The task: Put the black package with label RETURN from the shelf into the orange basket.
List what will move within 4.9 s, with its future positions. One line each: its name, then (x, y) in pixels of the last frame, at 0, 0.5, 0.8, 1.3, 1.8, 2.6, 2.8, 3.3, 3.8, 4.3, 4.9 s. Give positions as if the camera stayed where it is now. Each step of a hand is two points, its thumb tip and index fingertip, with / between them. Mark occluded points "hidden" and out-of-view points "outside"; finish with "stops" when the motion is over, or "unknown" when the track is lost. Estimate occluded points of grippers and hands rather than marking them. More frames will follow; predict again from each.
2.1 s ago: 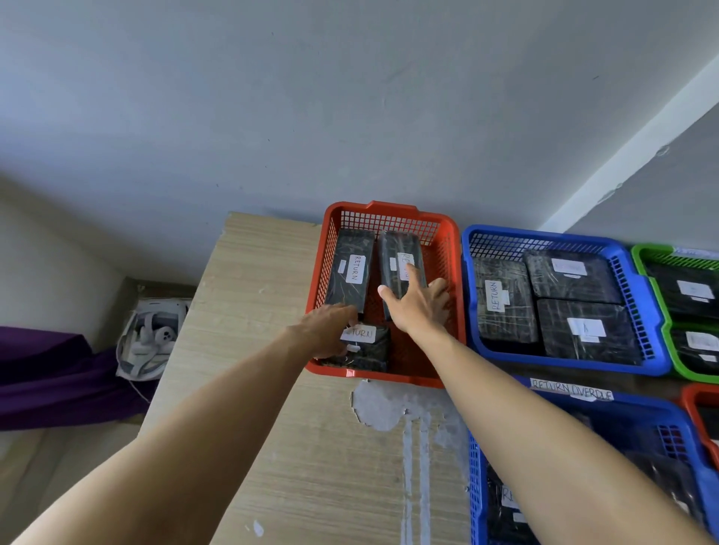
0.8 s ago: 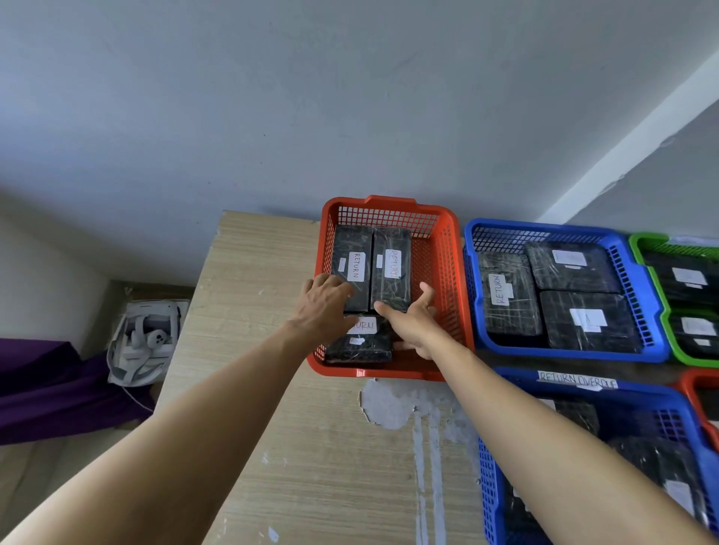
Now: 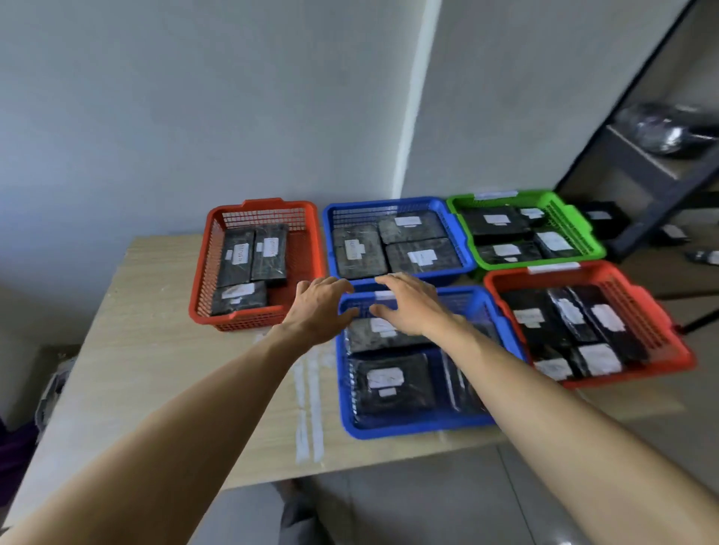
small narrow black RETURN package: (703, 257) (703, 257) (703, 257) (703, 257) (703, 257) (703, 257) (703, 257) (700, 250) outside outside outside
left hand: (358, 308)/(353, 286) (555, 344)/(545, 319) (639, 323)/(627, 302) outside outside outside outside outside/(710, 257) outside outside outside
right hand: (368, 303)/(377, 273) (568, 352)/(563, 318) (661, 340)/(654, 312) outside outside outside outside (717, 258)/(709, 240) outside outside outside

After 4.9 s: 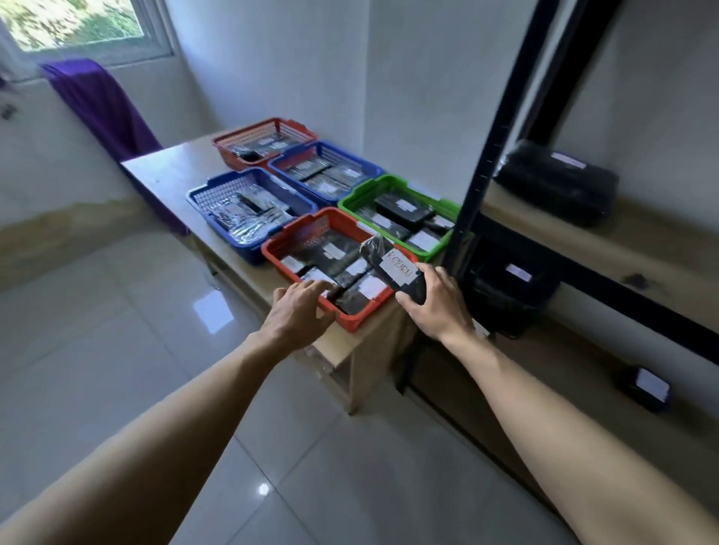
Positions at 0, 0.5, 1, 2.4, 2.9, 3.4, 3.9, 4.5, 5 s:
small narrow black RETURN package: (395, 267) (300, 212) (238, 160) (284, 132) (296, 149) stops
left hand: (337, 307)/(333, 282) (238, 248)/(233, 225) (186, 175)/(185, 160) (237, 126)/(245, 121) (253, 142)/(264, 139) (257, 140)/(267, 139) (240, 123)/(253, 115) (238, 170)/(260, 158) (311, 212)/(334, 204)
right hand: (399, 295)/(417, 268) (298, 232)/(312, 204) (235, 173)/(249, 158) (272, 132)/(285, 128) (281, 147)/(296, 146) (276, 137)/(290, 139) (250, 132)/(267, 125) (243, 178)/(263, 167) (323, 222)/(342, 213)

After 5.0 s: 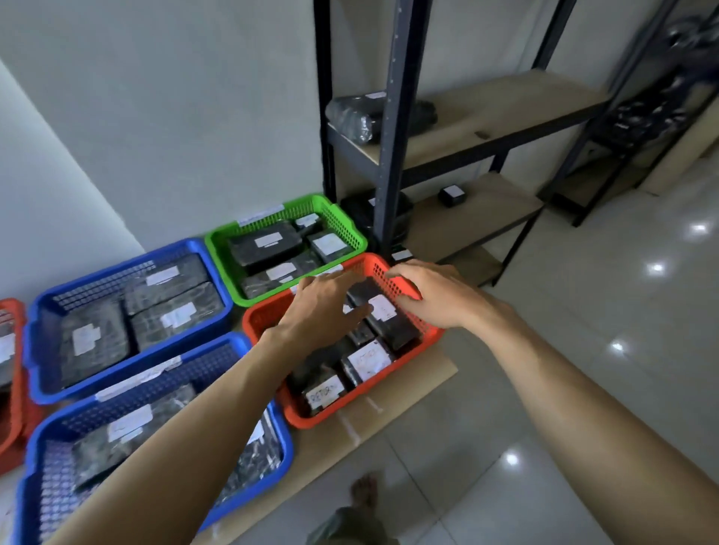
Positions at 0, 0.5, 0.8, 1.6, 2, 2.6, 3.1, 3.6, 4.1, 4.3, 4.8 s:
small square black RETURN package: (452, 196) (452, 196) (452, 196) (452, 196) (452, 196) (452, 195) (456, 197) (467, 198) (524, 195) (528, 195) (505, 251)
left hand: (370, 305)/(368, 275) (460, 247)/(454, 235) (515, 225)/(502, 213) (523, 202)/(514, 205) (489, 200)/(481, 201) (481, 197)/(466, 197) (467, 210)/(462, 201) (477, 210)/(469, 202) (537, 206)/(524, 201) (546, 205)/(531, 199) (552, 292)/(535, 280)
right hand: (398, 294)/(385, 271) (486, 244)/(475, 228) (541, 216)/(527, 204) (531, 197)/(522, 194) (483, 188)/(478, 181) (463, 199)/(456, 178) (467, 203)/(457, 188) (477, 207)/(469, 190) (545, 204)/(522, 184) (552, 207)/(528, 180) (544, 271)/(504, 226)

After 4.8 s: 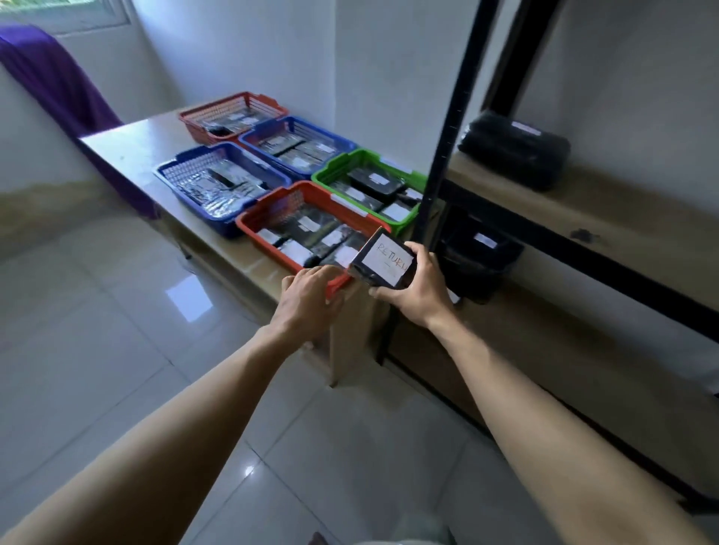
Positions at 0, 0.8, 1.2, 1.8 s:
small square black RETURN package: (384, 262) (253, 165) (218, 136) (198, 102)
left hand: (339, 290)/(345, 272) (198, 175)/(200, 163) (163, 143)/(166, 134) (158, 106)/(165, 100)
right hand: (371, 292)/(405, 245) (239, 178)/(268, 153) (205, 145)/(233, 124) (182, 106)/(215, 95)

